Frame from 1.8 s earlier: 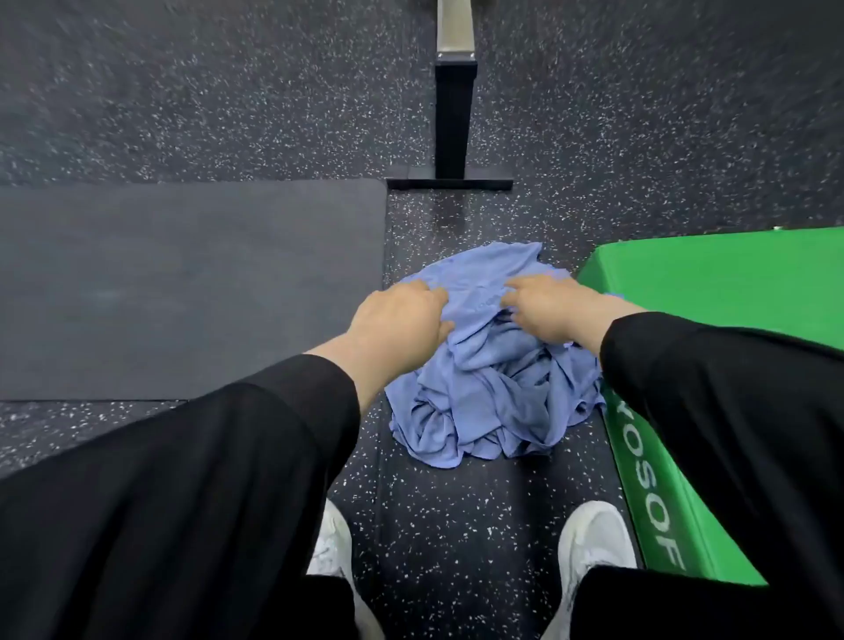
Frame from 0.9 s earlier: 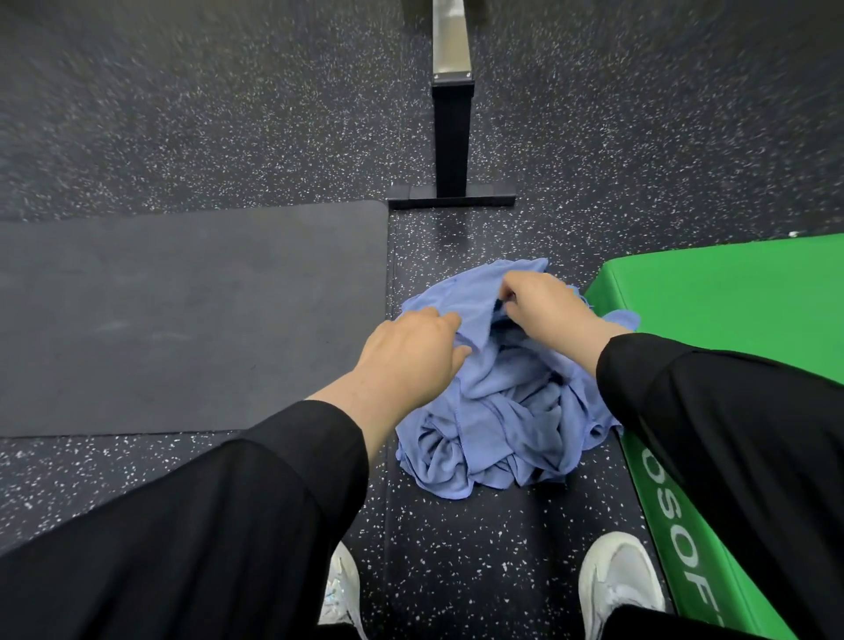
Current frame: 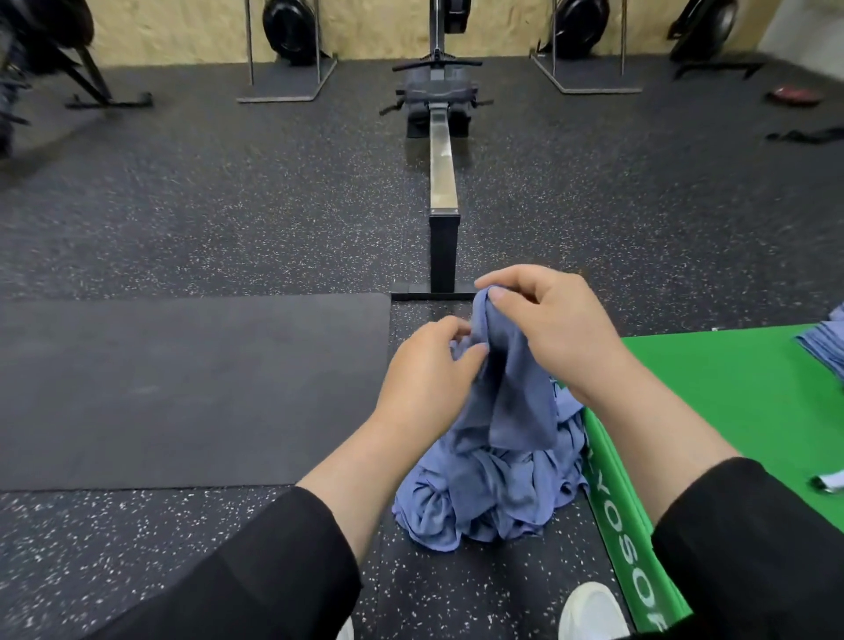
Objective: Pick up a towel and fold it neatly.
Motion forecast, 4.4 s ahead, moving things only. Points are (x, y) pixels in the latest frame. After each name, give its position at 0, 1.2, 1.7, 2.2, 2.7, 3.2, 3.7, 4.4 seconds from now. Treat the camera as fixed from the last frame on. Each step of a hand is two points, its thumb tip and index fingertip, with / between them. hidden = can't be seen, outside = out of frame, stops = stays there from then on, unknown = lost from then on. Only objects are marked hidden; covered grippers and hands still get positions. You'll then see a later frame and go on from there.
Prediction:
blue yoga towel: (504, 383) (474, 367) (489, 349) (492, 364) (476, 350) (463, 372) (476, 357) (476, 368)
left hand: (477, 345)/(478, 337) (483, 303)/(463, 330) (473, 301)/(470, 334) (462, 316)/(462, 335) (456, 327)/(458, 344) (466, 318)/(477, 324) (441, 313)/(430, 328) (450, 323)/(447, 343)
right hand: (498, 291)/(479, 288) (467, 331)/(469, 329) (493, 279)/(514, 312) (515, 280)/(507, 291) (508, 278)/(505, 295) (471, 332)/(457, 296) (514, 296)/(533, 317) (503, 290)/(503, 306)

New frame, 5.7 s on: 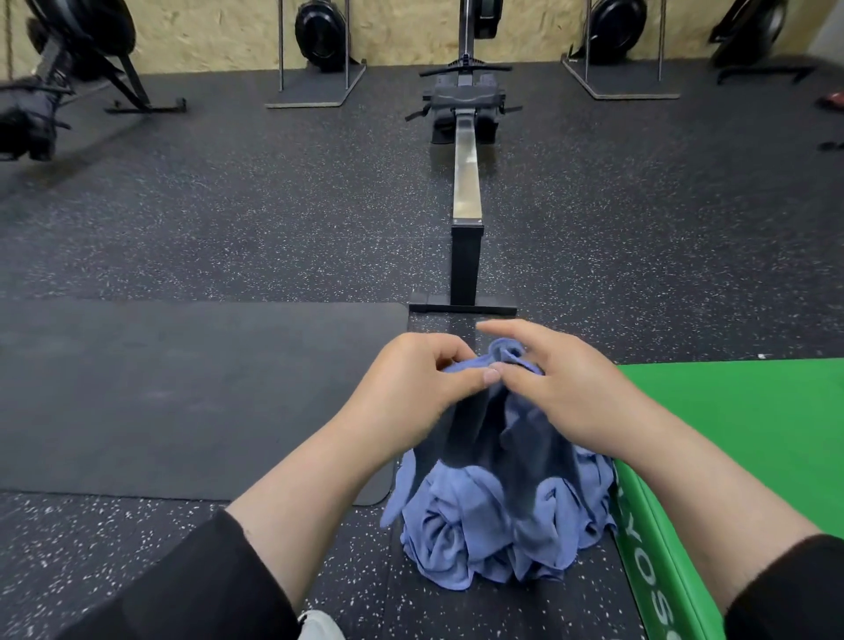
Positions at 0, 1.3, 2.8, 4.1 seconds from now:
blue yoga towel: (491, 425) (467, 437) (487, 458) (488, 410)
left hand: (495, 369)/(475, 384) (480, 350)/(481, 352) (490, 383)/(492, 384) (338, 409)/(363, 413)
right hand: (493, 367)/(474, 332) (497, 340)/(485, 361) (535, 335)/(522, 350) (615, 340)/(596, 345)

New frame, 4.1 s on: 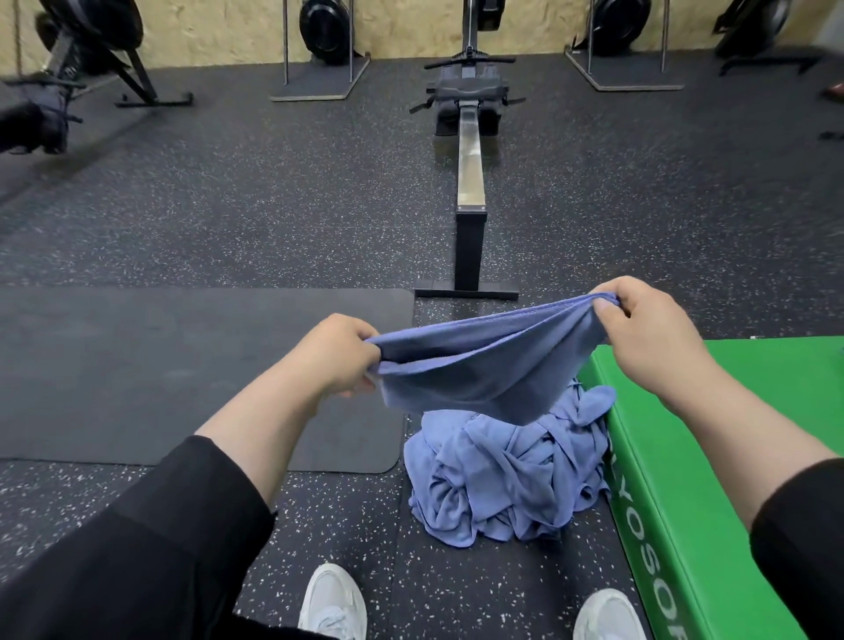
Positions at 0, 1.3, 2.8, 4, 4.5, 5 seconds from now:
blue yoga towel: (491, 363) (515, 391) (507, 365) (510, 398) (474, 412) (469, 359)
left hand: (359, 363)/(380, 367) (404, 349)/(403, 340) (387, 300)/(376, 330) (486, 357)/(464, 374) (407, 365)/(376, 372) (344, 313)/(346, 327)
right hand: (602, 301)/(586, 306) (635, 319)/(619, 319) (654, 297)/(637, 298) (526, 300)/(519, 305) (558, 310)/(557, 320) (605, 309)/(603, 319)

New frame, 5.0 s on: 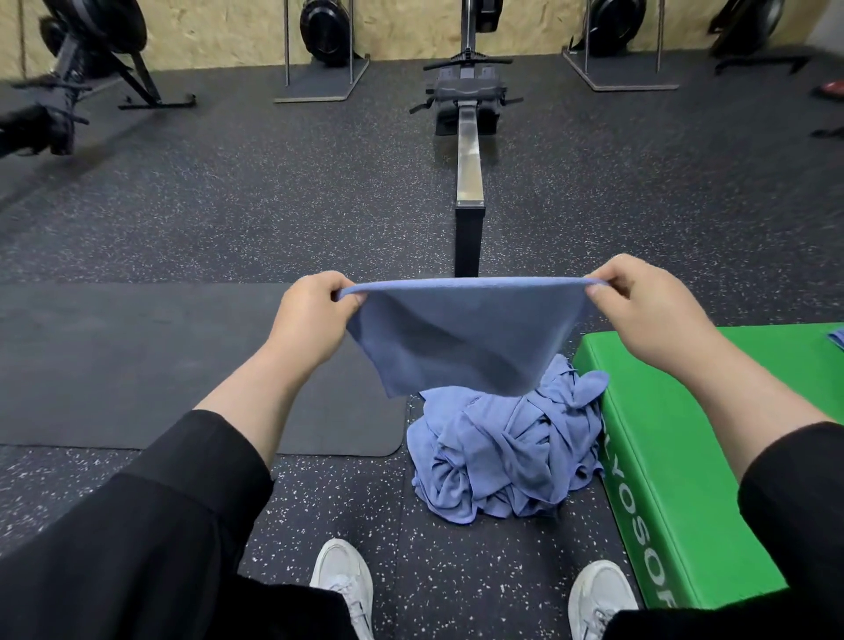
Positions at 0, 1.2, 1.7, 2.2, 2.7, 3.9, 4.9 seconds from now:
blue yoga towel: (468, 333) (505, 334) (508, 336) (506, 343) (488, 325) (496, 338) (475, 328)
left hand: (354, 292)/(355, 305) (493, 285)/(495, 290) (479, 310)/(507, 301) (473, 340)/(460, 343) (450, 304)/(432, 308) (463, 306)/(457, 316) (447, 287)/(464, 266)
right hand: (591, 286)/(589, 294) (522, 295)/(521, 315) (532, 303)/(514, 305) (538, 292)/(519, 295) (545, 291)/(537, 300) (527, 281)/(522, 285) (486, 301)/(476, 284)

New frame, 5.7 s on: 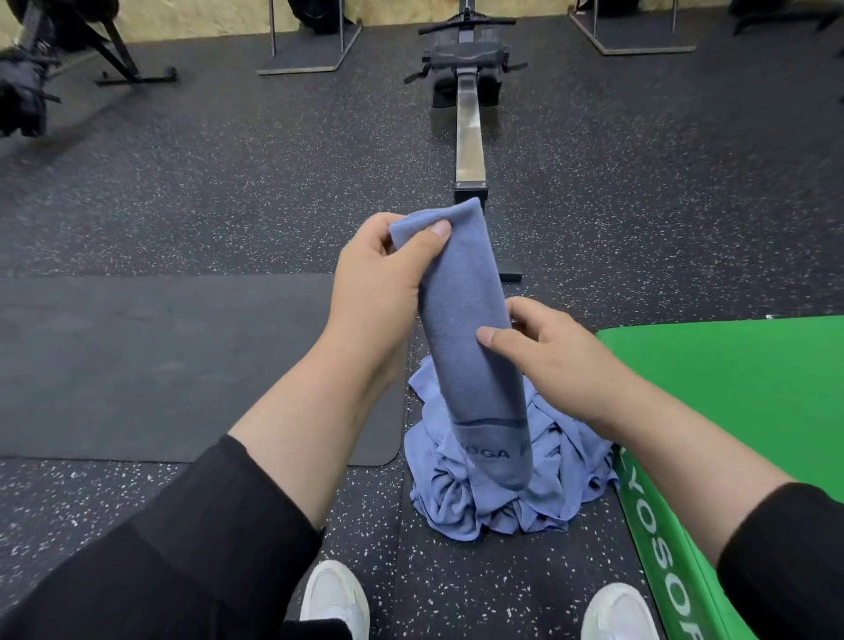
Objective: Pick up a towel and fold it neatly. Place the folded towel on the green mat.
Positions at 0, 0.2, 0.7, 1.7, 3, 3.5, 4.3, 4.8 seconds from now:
blue yoga towel: (472, 343) (469, 342) (470, 358) (843, 389) (700, 442) stops
blue yoga towel: hidden hidden hidden hidden (512, 398) (512, 398) (550, 395) (517, 374)
left hand: (444, 230)/(434, 238) (420, 222)/(424, 228) (427, 242)/(422, 247) (637, 278)/(632, 279) (589, 442)/(585, 442) (471, 407)/(470, 407) (508, 353)/(515, 352) (558, 287)/(540, 312)
right hand: (474, 330)/(478, 339) (485, 318)/(486, 346) (467, 407)/(473, 378) (757, 453)/(734, 423) (665, 433)/(650, 430) (544, 407)/(530, 395) (576, 330)/(559, 324) (581, 247)/(554, 205)

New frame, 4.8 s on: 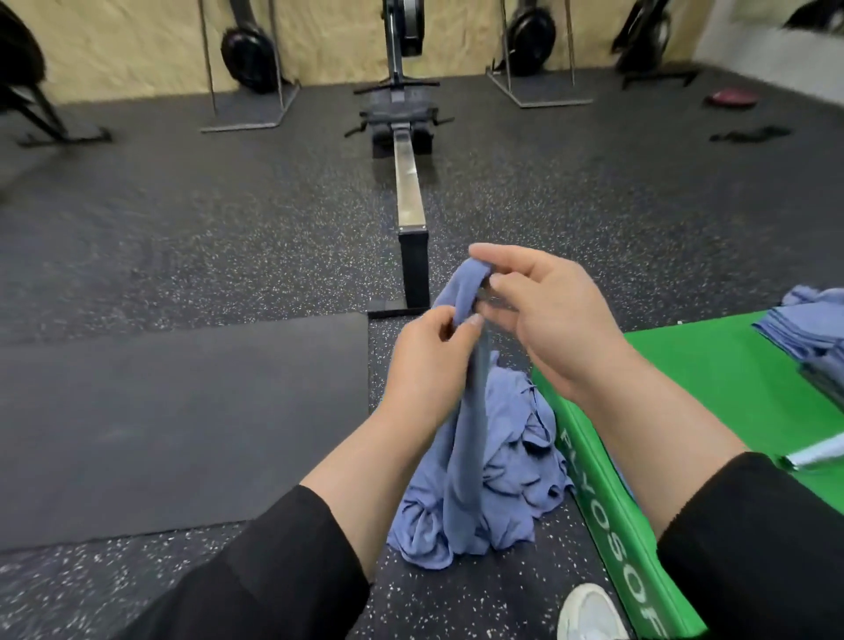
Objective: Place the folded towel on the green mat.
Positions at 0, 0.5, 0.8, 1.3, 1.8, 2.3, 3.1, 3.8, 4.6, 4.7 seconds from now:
blue yoga towel: (464, 396) (423, 422) (437, 387) (465, 388) (456, 405) (463, 374) (463, 410) (459, 417) stops
left hand: (481, 317)/(470, 339) (426, 298)/(412, 336) (424, 344)/(423, 340) (411, 321)/(407, 353) (413, 355)/(418, 348) (403, 323)/(393, 353) (416, 340)/(420, 362) (447, 339)/(436, 350) stops
right hand: (493, 285)/(467, 255) (439, 317)/(440, 317) (470, 282)/(454, 293) (470, 295)/(473, 310) (474, 294)/(478, 316) (490, 310)/(494, 332) (480, 306)/(490, 327) (461, 321)/(464, 336) (450, 346)/(448, 354) (463, 326)/(466, 343)

